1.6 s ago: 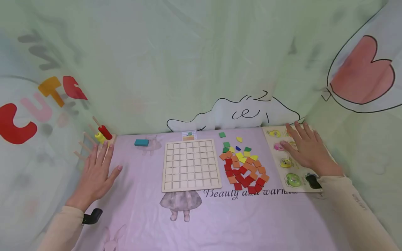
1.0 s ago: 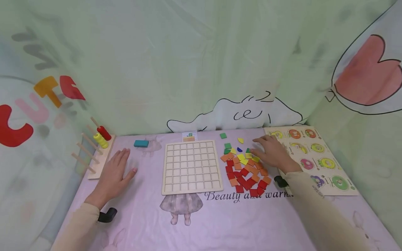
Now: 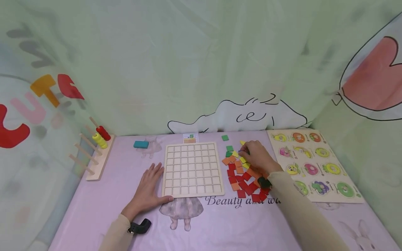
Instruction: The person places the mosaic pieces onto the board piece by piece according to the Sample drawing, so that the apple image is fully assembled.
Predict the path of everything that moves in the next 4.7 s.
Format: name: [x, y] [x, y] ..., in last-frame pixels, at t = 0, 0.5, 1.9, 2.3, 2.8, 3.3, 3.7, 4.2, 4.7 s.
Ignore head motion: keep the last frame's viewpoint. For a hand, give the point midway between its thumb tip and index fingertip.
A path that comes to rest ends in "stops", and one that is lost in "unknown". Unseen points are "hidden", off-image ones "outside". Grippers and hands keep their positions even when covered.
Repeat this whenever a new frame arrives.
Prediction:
small blue mosaic piece: [240, 151] hidden [182, 154] stops
green quarter-circle mosaic piece: [229, 154] [229, 154] [229, 154] [229, 154] [229, 154] [229, 154] [229, 154] [228, 150] [226, 146]
right hand: [249, 153] [243, 146] [193, 157] [194, 156] [193, 156] [216, 149] [235, 154] [235, 154] [232, 147]

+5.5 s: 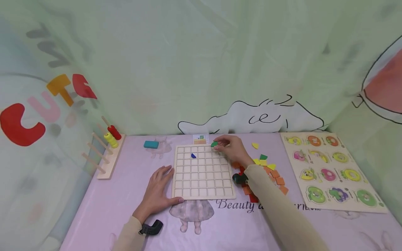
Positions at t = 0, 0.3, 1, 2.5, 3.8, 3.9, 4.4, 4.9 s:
green quarter-circle mosaic piece: [214, 144] [204, 146] [201, 148] stops
green quarter-circle mosaic piece: [263, 157] [263, 157] [263, 157] [263, 157] [260, 150] [259, 146] [240, 135] [213, 142]
right hand: [224, 144] [213, 146] [210, 147] [267, 149] [265, 151] [265, 147] [249, 136] [222, 141]

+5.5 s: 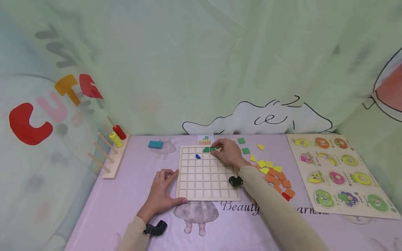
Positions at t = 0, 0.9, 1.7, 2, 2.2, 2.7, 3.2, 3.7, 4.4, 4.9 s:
green square mosaic piece: [241, 141] hidden [242, 142] [244, 140] [243, 139] [236, 143] [222, 146] [209, 147] stops
right hand: [221, 149] [234, 140] [252, 142] [252, 138] [251, 138] [246, 143] [232, 146] [220, 147] stops

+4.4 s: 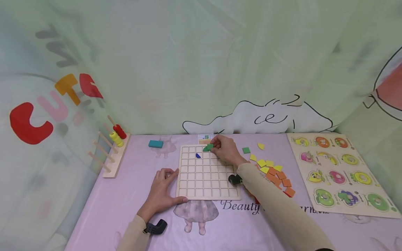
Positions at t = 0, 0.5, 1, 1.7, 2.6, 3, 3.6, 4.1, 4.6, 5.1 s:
green quarter-circle mosaic piece: hidden hidden hidden hidden [218, 151] [219, 152] [220, 152] [222, 149] [236, 142] [247, 147]
right hand: [220, 147] [220, 147] [219, 147] [219, 147] [226, 146] [227, 147] [226, 145] [228, 142] [243, 138] [256, 144]

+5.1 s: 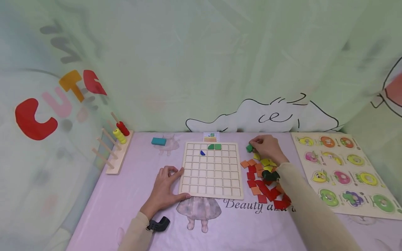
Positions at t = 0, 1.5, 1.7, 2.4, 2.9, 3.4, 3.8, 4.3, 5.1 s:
green quarter-circle mosaic piece: [251, 146] [233, 146] [224, 147] [217, 153] stops
green square mosaic piece: [249, 149] [249, 149] [249, 149] [249, 149] [249, 149] [248, 147] [247, 145] [232, 141] [211, 153]
right hand: [259, 143] [242, 145] [233, 148] [228, 151] [228, 151] [254, 142] [257, 144] [242, 141] [222, 154]

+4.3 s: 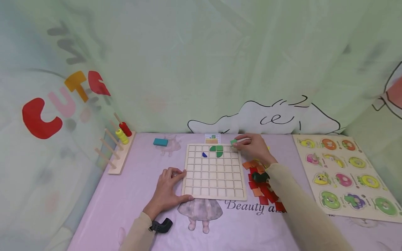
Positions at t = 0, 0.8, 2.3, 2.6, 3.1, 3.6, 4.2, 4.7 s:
green square mosaic piece: [234, 142] [213, 154] [213, 154] [213, 154] [213, 154] [213, 154] hidden hidden
yellow quarter-circle mosaic piece: [266, 148] [266, 148] [267, 148] [265, 148] [264, 145] [242, 143] [203, 153] [191, 159]
right hand: [244, 142] [223, 155] [278, 149] [277, 151] [271, 145] [251, 144] [213, 154] [201, 160]

